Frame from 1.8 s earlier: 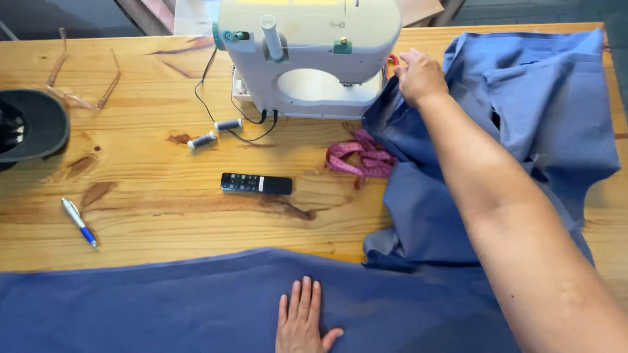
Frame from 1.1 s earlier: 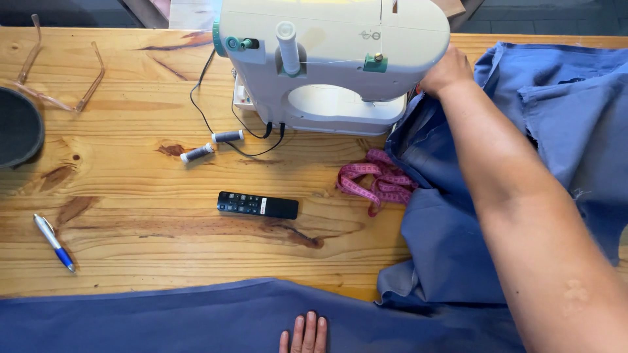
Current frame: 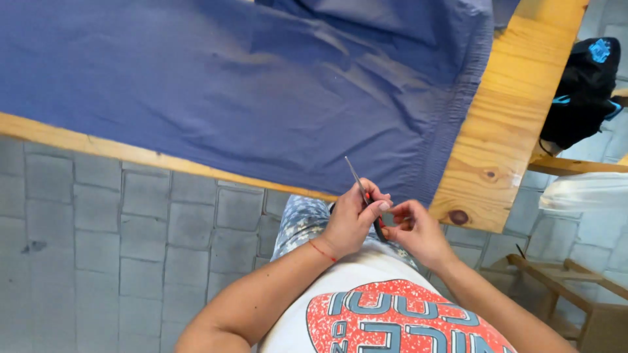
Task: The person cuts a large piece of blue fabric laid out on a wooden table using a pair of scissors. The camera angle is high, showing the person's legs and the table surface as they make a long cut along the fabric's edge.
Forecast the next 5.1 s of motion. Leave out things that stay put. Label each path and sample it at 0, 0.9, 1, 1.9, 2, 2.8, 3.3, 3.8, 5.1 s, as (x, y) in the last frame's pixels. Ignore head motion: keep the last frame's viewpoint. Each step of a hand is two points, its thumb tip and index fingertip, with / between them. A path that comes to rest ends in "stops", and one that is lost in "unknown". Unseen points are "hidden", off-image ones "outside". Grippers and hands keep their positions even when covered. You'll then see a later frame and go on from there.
scissors with black and red handles: (368, 200) (436, 200) (451, 205) (499, 204) (495, 202) (475, 188) (471, 187) (473, 187) (465, 182)
large blue fabric with elastic waistband: (265, 93) (265, 93) (265, 93) (265, 93) (265, 93) (433, 123) (432, 128) (431, 126) (425, 123)
left hand: (388, 201)/(379, 199) (468, 199)/(461, 217) (484, 206)/(474, 219) (440, 219)/(441, 214) (444, 216)/(445, 211) (438, 195)/(432, 200) (440, 199)/(435, 198) stops
right hand: (382, 232)/(393, 212) (468, 240)/(455, 245) (491, 253)/(475, 254) (531, 246)/(537, 244) (526, 244)/(531, 243) (510, 237)/(516, 231) (504, 236)/(512, 230) (503, 238)/(513, 232) (492, 231)/(510, 226)

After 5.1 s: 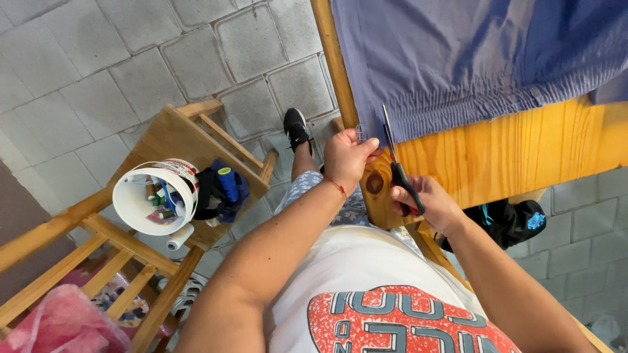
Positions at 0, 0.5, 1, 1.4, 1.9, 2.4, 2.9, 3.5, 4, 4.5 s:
scissors with black and red handles: (394, 161) (391, 153) (392, 153) (390, 141) (389, 138) (389, 135) (387, 126) (385, 119) (386, 116) (384, 104)
large blue fabric with elastic waistband: (461, 54) (461, 49) (460, 46) (461, 44) (461, 42) (462, 41) (460, 38) (461, 36) stops
right hand: (383, 191)/(396, 205) (381, 184)/(392, 195) (382, 184)/(397, 195) (379, 173)/(393, 188) (378, 170)/(388, 183) (380, 166)/(389, 180) (374, 155)/(383, 169) (373, 148)/(384, 165) (374, 147)/(386, 162) (377, 134)/(387, 152)

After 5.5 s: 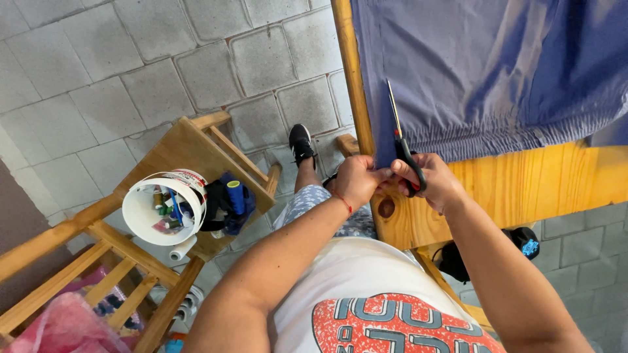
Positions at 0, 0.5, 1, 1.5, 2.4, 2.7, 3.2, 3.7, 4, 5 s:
scissors with black and red handles: (398, 134) (398, 124) (396, 122) (397, 111) (394, 101) (393, 92) (394, 90) (392, 76) (393, 77) (391, 57)
large blue fabric with elastic waistband: (473, 71) (474, 68) (473, 66) (474, 64) (477, 57) (476, 55) (476, 53) (477, 52) (476, 51) (477, 43)
right hand: (388, 163)/(397, 179) (386, 149)/(397, 168) (385, 151)/(396, 169) (386, 140)/(396, 158) (383, 130)/(393, 149) (383, 121)/(393, 141) (384, 119)/(393, 139) (384, 103)/(393, 125) (383, 105)/(394, 127) (380, 85)/(391, 109)

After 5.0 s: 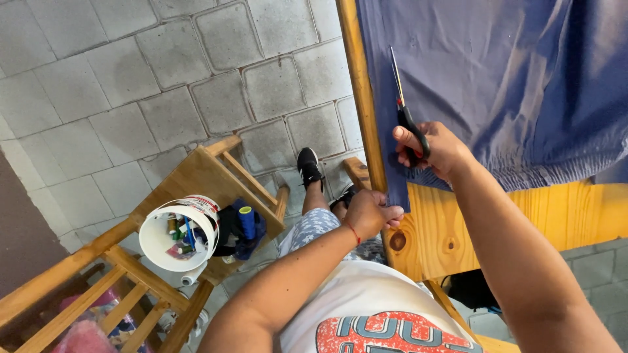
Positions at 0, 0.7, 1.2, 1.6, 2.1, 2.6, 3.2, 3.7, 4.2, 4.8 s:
scissors with black and red handles: (401, 103) (401, 93) (401, 86) (400, 75) (399, 75) (396, 77) (386, 84) (384, 84) (381, 96) (386, 79)
large blue fabric with elastic waistband: (481, 86) (483, 82) (484, 80) (486, 79) (485, 78) (460, 36) (460, 36) (460, 36) (436, 21) (448, 17)
left hand: (403, 208)/(397, 210) (404, 208)/(394, 212) (405, 208)/(394, 211) (404, 208)/(394, 212) (404, 209)/(394, 211) (362, 154)/(358, 154) (350, 58)/(376, 29) (343, 19)/(341, 21) (370, 29)/(354, 41) (372, 23)/(356, 33)
right hand: (392, 129)/(402, 149) (391, 118)/(401, 139) (391, 110)/(404, 132) (388, 98)/(400, 121) (388, 98)/(402, 121) (385, 112)/(397, 126) (372, 119)/(384, 128) (378, 115)/(385, 125) (376, 127)/(384, 134) (380, 109)/(387, 120)

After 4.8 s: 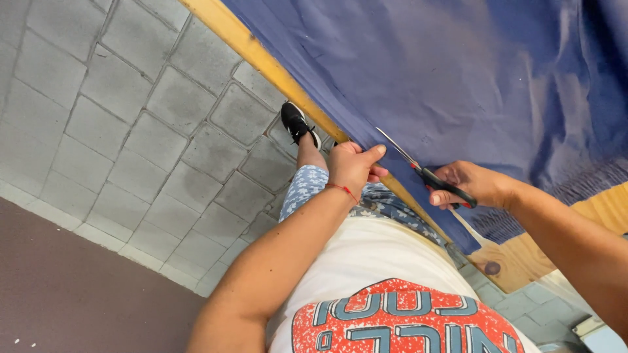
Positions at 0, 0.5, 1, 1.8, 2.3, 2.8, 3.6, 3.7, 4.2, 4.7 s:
scissors with black and red handles: (416, 166) (413, 165) (413, 165) (411, 164) (412, 164) (403, 158) (400, 153) (400, 152) (398, 151) (392, 143)
large blue fabric with elastic waistband: (446, 90) (446, 87) (446, 87) (447, 85) (448, 84) (447, 82) (446, 79) stops
right hand: (427, 205)/(436, 201) (425, 203)/(436, 201) (424, 202)/(431, 200) (420, 202)/(432, 200) (418, 201)/(429, 201) (410, 196)/(424, 196) (405, 190)/(420, 193) (404, 190)/(419, 193) (401, 189)/(416, 192) (394, 181)/(410, 183)

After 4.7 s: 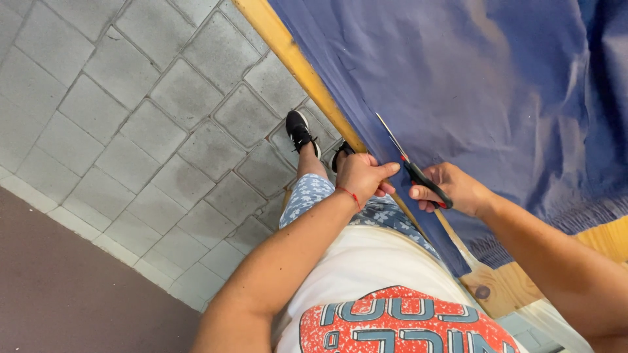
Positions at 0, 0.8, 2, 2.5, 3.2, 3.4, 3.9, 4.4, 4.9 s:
scissors with black and red handles: (406, 160) (406, 159) (402, 147) (403, 147) (396, 138) (396, 137) (396, 137) (392, 130) (391, 129)
large blue fabric with elastic waistband: (464, 103) (462, 99) (462, 94) (462, 92) (462, 90) (461, 89) stops
left hand: (396, 163)/(383, 170) (367, 139)/(357, 140) (373, 194)/(386, 153) stops
right hand: (405, 196)/(419, 199) (406, 194)/(423, 199) (404, 184)/(419, 189) (404, 184)/(419, 189) (394, 172)/(408, 178) (395, 173)/(408, 178) (396, 174)/(409, 178) (391, 165)/(403, 171) (390, 165)/(403, 171)

